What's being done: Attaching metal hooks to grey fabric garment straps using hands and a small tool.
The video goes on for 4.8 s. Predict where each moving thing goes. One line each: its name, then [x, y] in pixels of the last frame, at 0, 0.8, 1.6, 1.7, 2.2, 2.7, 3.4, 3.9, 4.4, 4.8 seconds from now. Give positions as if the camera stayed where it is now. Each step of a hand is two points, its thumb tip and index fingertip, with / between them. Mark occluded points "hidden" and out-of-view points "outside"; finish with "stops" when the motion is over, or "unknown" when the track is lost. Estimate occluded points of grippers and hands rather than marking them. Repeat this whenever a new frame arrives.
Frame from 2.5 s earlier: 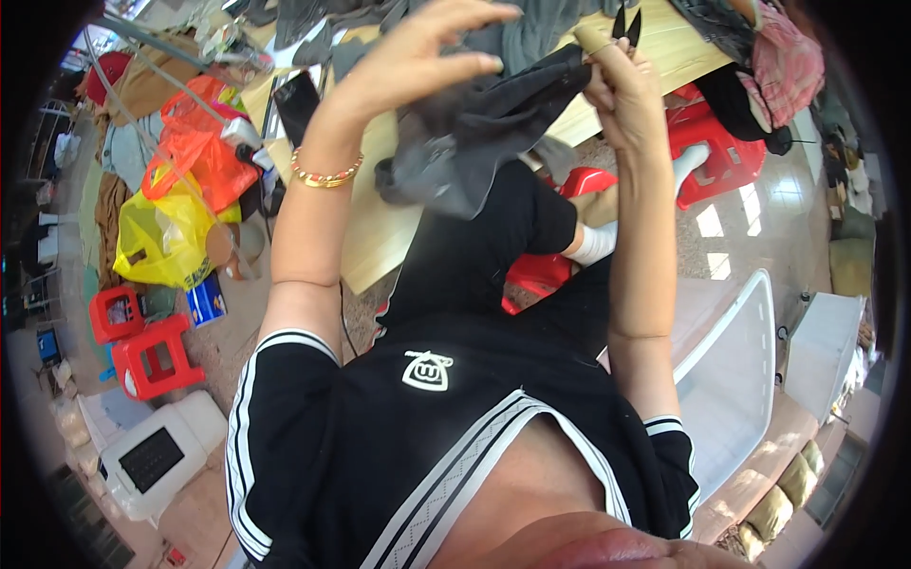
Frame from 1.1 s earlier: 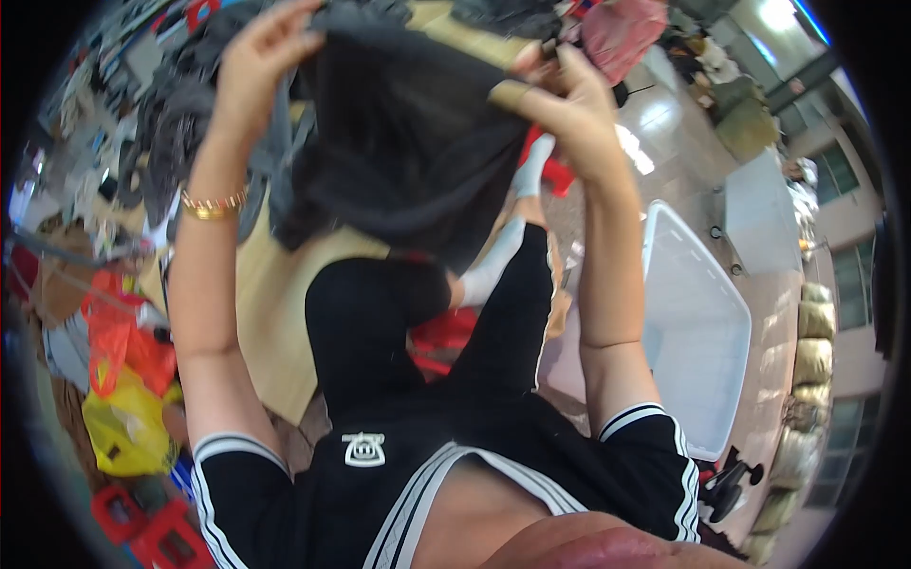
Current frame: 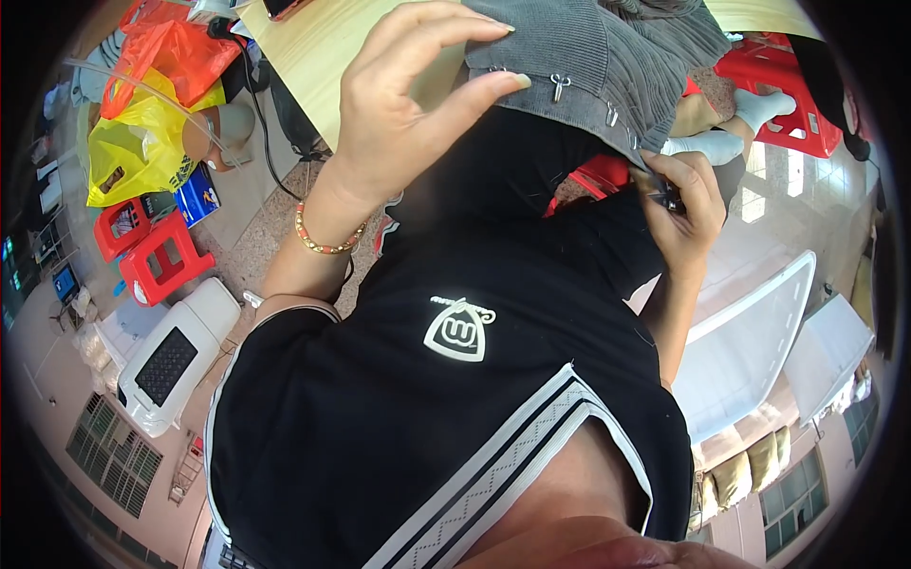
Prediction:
grey ribbed garment with metal hooks: [591, 60] [560, 48] [540, 33] [539, 34] [583, 48] [572, 43] [568, 51] [582, 55] [569, 50] [565, 46]
black thread snips: [662, 192] [619, 98] [538, 75] [540, 75] [639, 105] [610, 100] [647, 94] [624, 111] [597, 106] [606, 102]
left hand: [495, 76]/[498, 26] [483, 52]/[483, 31] [468, 56]/[465, 44] [481, 32]/[477, 21] [507, 88]/[515, 50] [512, 59]/[518, 44] [483, 51]/[469, 36] [506, 74]/[527, 61] [509, 82]/[517, 70] [507, 71]/[511, 59]
right hand: [644, 177]/[652, 154] [600, 124]/[602, 63] [550, 100]/[531, 47] [556, 101]/[539, 48] [619, 122]/[632, 65] [589, 126]/[598, 64] [623, 118]/[636, 56] [604, 131]/[612, 70] [591, 129]/[586, 70] unknown

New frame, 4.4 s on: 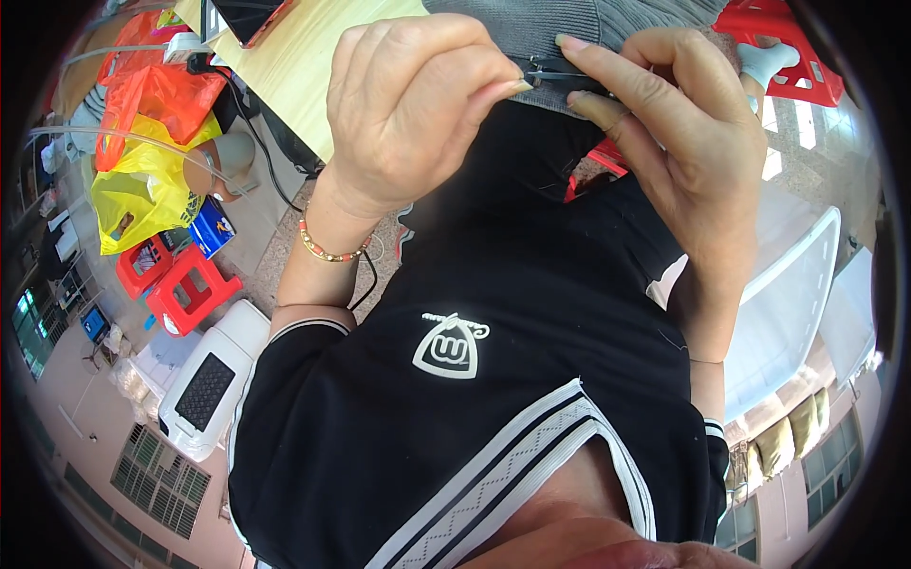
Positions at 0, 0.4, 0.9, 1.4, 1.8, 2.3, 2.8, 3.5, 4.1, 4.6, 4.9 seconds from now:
grey ribbed garment with metal hooks: [548, 26] [543, 22] [539, 29] [602, 51] [627, 52] [608, 46] [607, 36] [563, 38] [562, 34] [567, 29] [547, 30]
black thread snips: [591, 84] [600, 77] [611, 69] [674, 114] [672, 130] [631, 114] [632, 101] [657, 97] [640, 94] [623, 99] [585, 86]
left hand: [491, 72]/[496, 58] [486, 61]/[486, 48] [507, 106]/[491, 83] [537, 75]/[550, 55] [644, 91]/[647, 64] [591, 64]/[585, 47] [560, 44]/[567, 39] outside [465, 31]/[467, 8] [517, 63]/[495, 46] [478, 54]/[471, 34]

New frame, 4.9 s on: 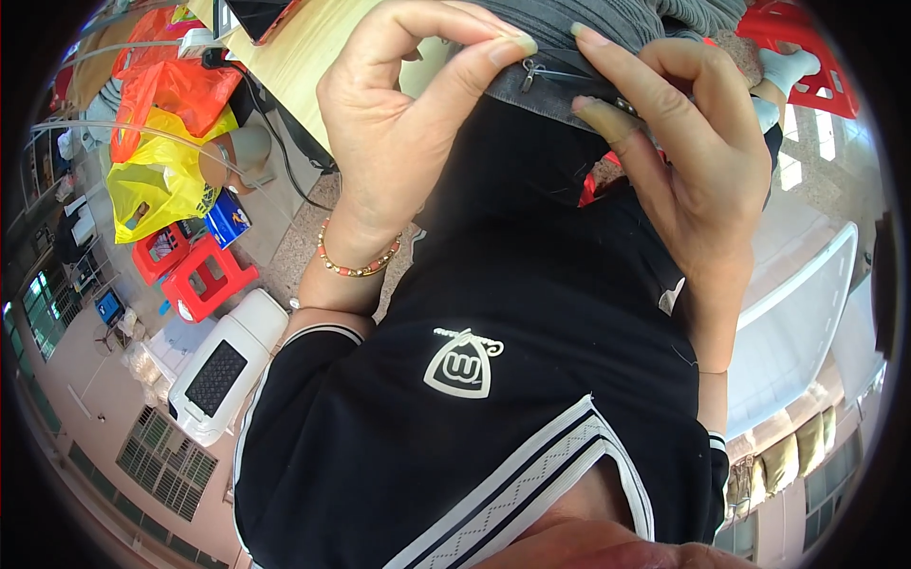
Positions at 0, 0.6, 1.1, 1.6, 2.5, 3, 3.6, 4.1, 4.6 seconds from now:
grey ribbed garment with metal hooks: [558, 28] [569, 28] [590, 60] [597, 63] [576, 53] [575, 27] [565, 32] stops
black thread snips: [598, 88] [570, 75] [706, 113] [650, 120] [697, 109] [679, 115] [629, 81] [602, 79] [590, 74]
left hand: [487, 53]/[478, 33] [479, 49]/[452, 32] [511, 86]/[538, 59] [535, 82]/[532, 73] [448, 22]/[432, 1] [465, 36]/outside [484, 43]/[474, 29] [478, 43]/[478, 23] [484, 44]/[489, 22]
right hand: [598, 114]/[583, 37] [563, 124]/[558, 53] [655, 114]/[675, 51] [623, 139]/[639, 74] [659, 113]/[681, 60] [642, 133]/[668, 74] [615, 111]/[610, 39] [612, 105]/[585, 35] [604, 108]/[573, 39]

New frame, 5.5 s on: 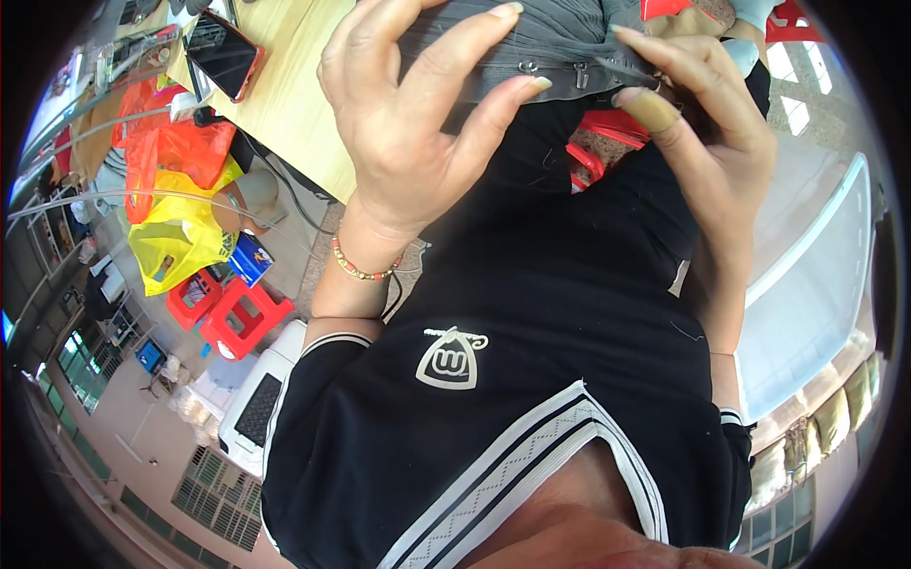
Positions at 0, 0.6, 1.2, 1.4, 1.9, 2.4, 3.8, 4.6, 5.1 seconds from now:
grey ribbed garment with metal hooks: [548, 31] [527, 27] [510, 35] [508, 34] [518, 37] [503, 30] [529, 36] [504, 29] [513, 26]
black thread snips: [662, 83] [587, 78] [573, 78] [572, 77] [577, 69] [602, 75] [588, 83] [625, 82] [630, 81]
left hand: [540, 66]/[520, 14] [483, 48]/[479, 30] [460, 42]/outside [466, 42]/outside [449, 33]/[467, 9] [398, 30]/[403, 5] [495, 87]/[482, 72] [502, 102]/[436, 61] [467, 87]/[444, 59]
right hand: [629, 100]/[626, 36] [576, 112]/[567, 36] [563, 114]/[549, 40] [562, 114]/[551, 39] [567, 100]/[560, 32] [577, 100]/[572, 32] [576, 108]/[567, 47] [593, 100]/[596, 37] [591, 103]/[598, 43]

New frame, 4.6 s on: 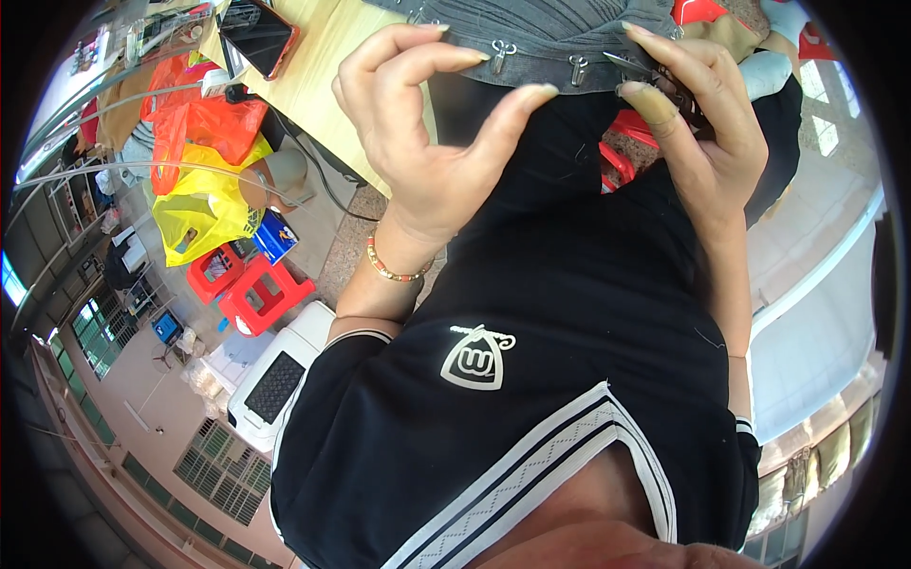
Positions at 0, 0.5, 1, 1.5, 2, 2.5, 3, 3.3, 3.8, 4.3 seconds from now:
grey ribbed garment with metal hooks: [538, 21] [547, 18] [536, 10] [553, 8] [566, 24] [538, 7] outside outside outside outside
black thread snips: [658, 81] [663, 81] [652, 82] [666, 85] [700, 74] [670, 74] [659, 55] [668, 45] [659, 43] [590, 14]
left hand: [535, 94]/[469, 49] [500, 77]/[478, 48] [451, 55]/[436, 48] [491, 53]/[476, 20] [486, 5]/outside outside [404, 5]/outside [502, 46]/outside [468, 29]/[458, 8] [436, 23]/outside
right hand: [625, 97]/[629, 34] [623, 101]/[632, 40] [609, 100]/[618, 34] [627, 104]/[642, 43] [679, 92]/[692, 39] [644, 95]/[648, 38] [634, 90]/[641, 23] [636, 81]/[645, 13] [634, 73]/outside [585, 47]/outside

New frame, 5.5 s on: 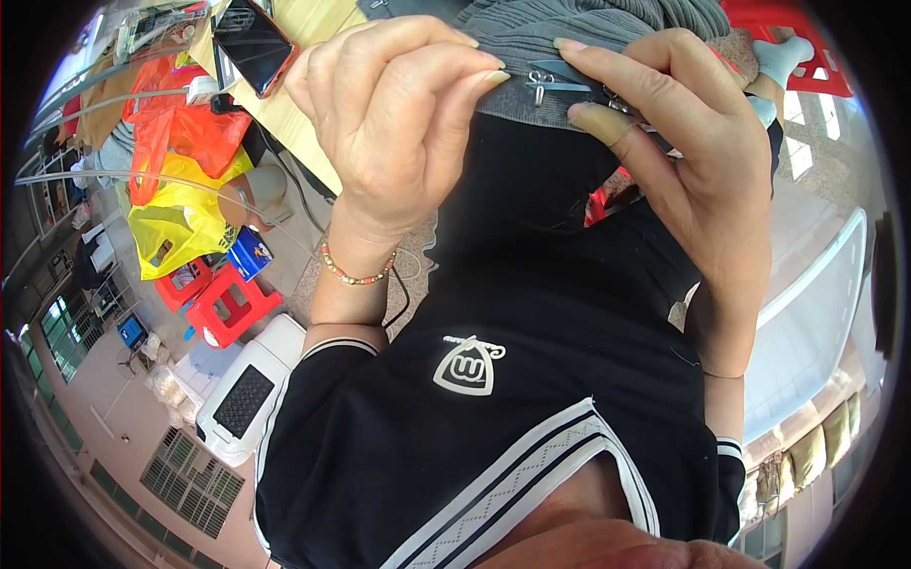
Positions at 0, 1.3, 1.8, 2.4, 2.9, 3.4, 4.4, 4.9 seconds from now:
grey ribbed garment with metal hooks: [534, 40] [598, 51] [592, 47] [574, 53] [580, 46] [583, 42] [542, 73] [586, 72]
black thread snips: [598, 94] [700, 121] [651, 118] [665, 121] [642, 117] [637, 114] [658, 125] [658, 124]
left hand: [492, 73]/[484, 58] [545, 106]/[561, 78] [546, 87]/[544, 75] [549, 116]/[537, 88] [557, 99]/[552, 86] [567, 105]/[558, 88] [439, 105]/[439, 74] [511, 90]/[535, 65]
right hand: [591, 123]/[565, 52] [660, 128]/[671, 67] [630, 144]/[647, 73] [630, 142]/[646, 67] [624, 141]/[636, 73] [620, 128]/[633, 71] [633, 140]/[642, 81] [631, 142]/[642, 80]

